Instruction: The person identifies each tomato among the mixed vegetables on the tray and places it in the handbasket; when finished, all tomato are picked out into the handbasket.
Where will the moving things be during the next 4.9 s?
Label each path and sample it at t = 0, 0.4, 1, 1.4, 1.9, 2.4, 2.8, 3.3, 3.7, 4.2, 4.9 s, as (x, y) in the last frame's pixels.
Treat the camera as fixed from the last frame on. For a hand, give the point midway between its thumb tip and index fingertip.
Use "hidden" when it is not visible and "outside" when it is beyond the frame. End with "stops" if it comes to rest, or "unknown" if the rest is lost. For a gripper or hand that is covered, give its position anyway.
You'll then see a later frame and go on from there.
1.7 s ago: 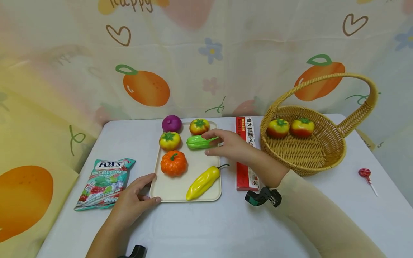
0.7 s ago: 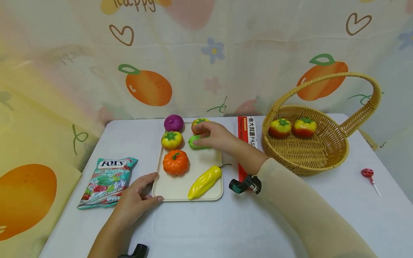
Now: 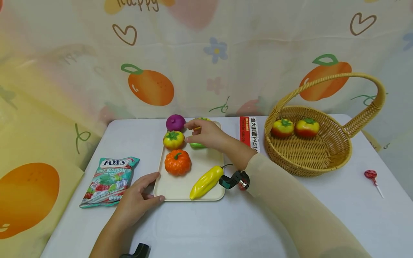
yellow-red tomato: (174, 140) (174, 140) (174, 140) (174, 141) (173, 140) (173, 141) (173, 140) (172, 140) (174, 139) (177, 138) (191, 144)
right hand: (181, 133) (174, 131) (171, 132) (168, 134) (168, 137) (167, 139) (167, 139) (167, 138) (168, 137) (173, 136) (185, 142)

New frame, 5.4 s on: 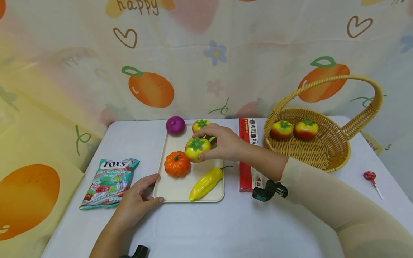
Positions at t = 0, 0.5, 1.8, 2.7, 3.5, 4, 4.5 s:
yellow-red tomato: (198, 149) (210, 151) (241, 157) (259, 156) (276, 150) (283, 143) (286, 143)
right hand: (192, 147) (204, 148) (234, 154) (253, 154) (270, 148) (277, 140) (281, 140)

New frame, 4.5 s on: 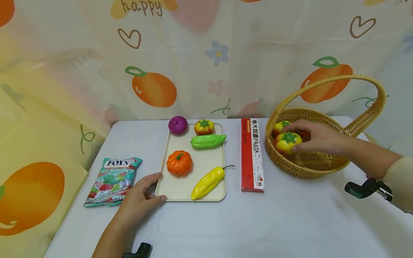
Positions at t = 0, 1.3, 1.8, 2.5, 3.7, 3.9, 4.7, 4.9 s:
yellow-red tomato: (288, 143) (288, 150) (287, 151) (291, 152) stops
right hand: (283, 140) (280, 149) (279, 150) (281, 146) (283, 146) (285, 145) (282, 145) (278, 148)

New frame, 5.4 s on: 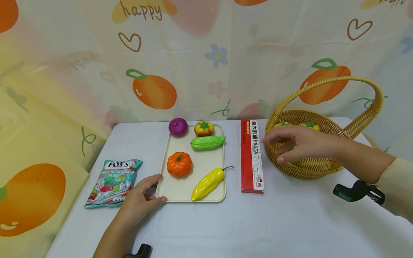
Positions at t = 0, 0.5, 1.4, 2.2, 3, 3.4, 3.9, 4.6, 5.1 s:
right hand: (265, 152) (247, 151) (229, 143) (215, 132) (207, 122) (204, 122) (199, 123) (197, 126) (196, 126)

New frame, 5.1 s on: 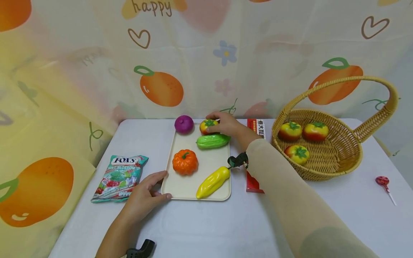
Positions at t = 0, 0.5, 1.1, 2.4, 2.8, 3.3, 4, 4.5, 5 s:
yellow-red tomato: (209, 127) (209, 125) (209, 124) (216, 129) (220, 136) (224, 143) (247, 152) (273, 150) (290, 150)
right hand: (202, 124) (202, 122) (203, 120) (210, 126) (214, 132) (218, 140) (241, 148) (265, 147) (283, 146)

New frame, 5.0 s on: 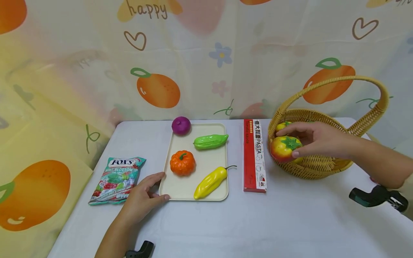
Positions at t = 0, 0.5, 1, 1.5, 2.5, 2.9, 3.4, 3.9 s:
yellow-red tomato: (286, 149) (302, 147) (314, 141) (318, 139) (318, 148) (318, 154) stops
right hand: (279, 145) (294, 142) (306, 138) (309, 135) (309, 143) (310, 150) stops

